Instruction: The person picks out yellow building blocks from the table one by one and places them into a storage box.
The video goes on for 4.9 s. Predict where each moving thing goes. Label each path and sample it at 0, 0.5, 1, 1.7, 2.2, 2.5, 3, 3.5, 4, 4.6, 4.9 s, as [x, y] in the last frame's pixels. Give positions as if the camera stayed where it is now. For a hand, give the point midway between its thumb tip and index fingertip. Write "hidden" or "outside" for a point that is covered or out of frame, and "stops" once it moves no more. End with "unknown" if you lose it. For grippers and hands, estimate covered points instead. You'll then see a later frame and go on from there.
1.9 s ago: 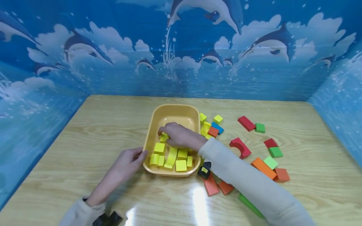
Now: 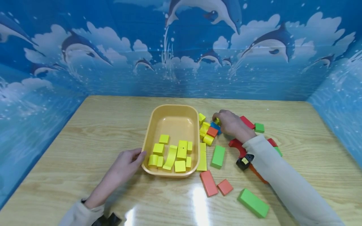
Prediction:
yellow cube block: [217, 121] [211, 115] [178, 126] [172, 140] [173, 139] [174, 139] stops
right hand: [218, 124] [208, 116] [177, 127] [171, 140] [171, 140] [172, 140] [182, 129] [198, 150] [195, 155] [199, 161] [202, 156]

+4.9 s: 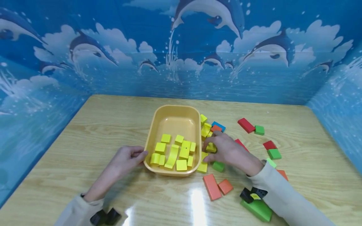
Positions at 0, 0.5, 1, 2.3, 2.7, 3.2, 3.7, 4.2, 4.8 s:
yellow square block: [211, 148] [206, 128] [189, 133] [189, 138] stops
yellow cylinder block: [210, 134] [210, 134] [210, 134] [210, 134] [212, 137] [212, 136] [187, 125] [173, 135] [173, 133]
right hand: [203, 155] [200, 132] [185, 136] [210, 132] [210, 138] [211, 136] [187, 127] [175, 135] [189, 120]

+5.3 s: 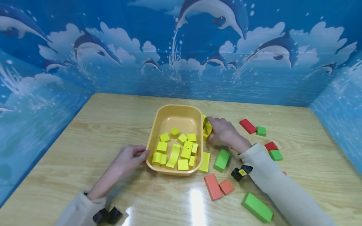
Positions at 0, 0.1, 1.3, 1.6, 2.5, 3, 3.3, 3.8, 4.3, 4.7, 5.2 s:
yellow arch block: [208, 129] [207, 130] [178, 121] [166, 125] stops
small yellow notched block: [205, 117] [205, 117] [205, 117] [205, 117] [205, 118] [205, 118] [206, 120] [208, 117] [207, 109] [187, 123] [182, 129]
right hand: [205, 128] [204, 129] [173, 120] [165, 125] [192, 107] [202, 120] [202, 122] [206, 116] [203, 109] [186, 124] [182, 131]

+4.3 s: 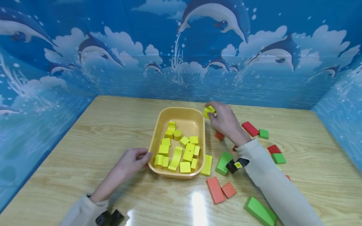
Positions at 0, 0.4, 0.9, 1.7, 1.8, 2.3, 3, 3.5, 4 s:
small yellow notched block: [209, 112] [189, 126] [184, 131] stops
flat yellow rectangular block: [207, 165] [207, 165] [207, 165] [207, 165] [207, 165] [207, 165] [217, 148] [197, 125] [192, 129]
long green block: [260, 212] [260, 212] [260, 212] [260, 212] [260, 212] [264, 216] [270, 220] stops
right hand: [205, 111] [188, 126] [184, 133] [182, 135] [183, 134] [205, 143] [216, 155] [195, 131] [191, 132]

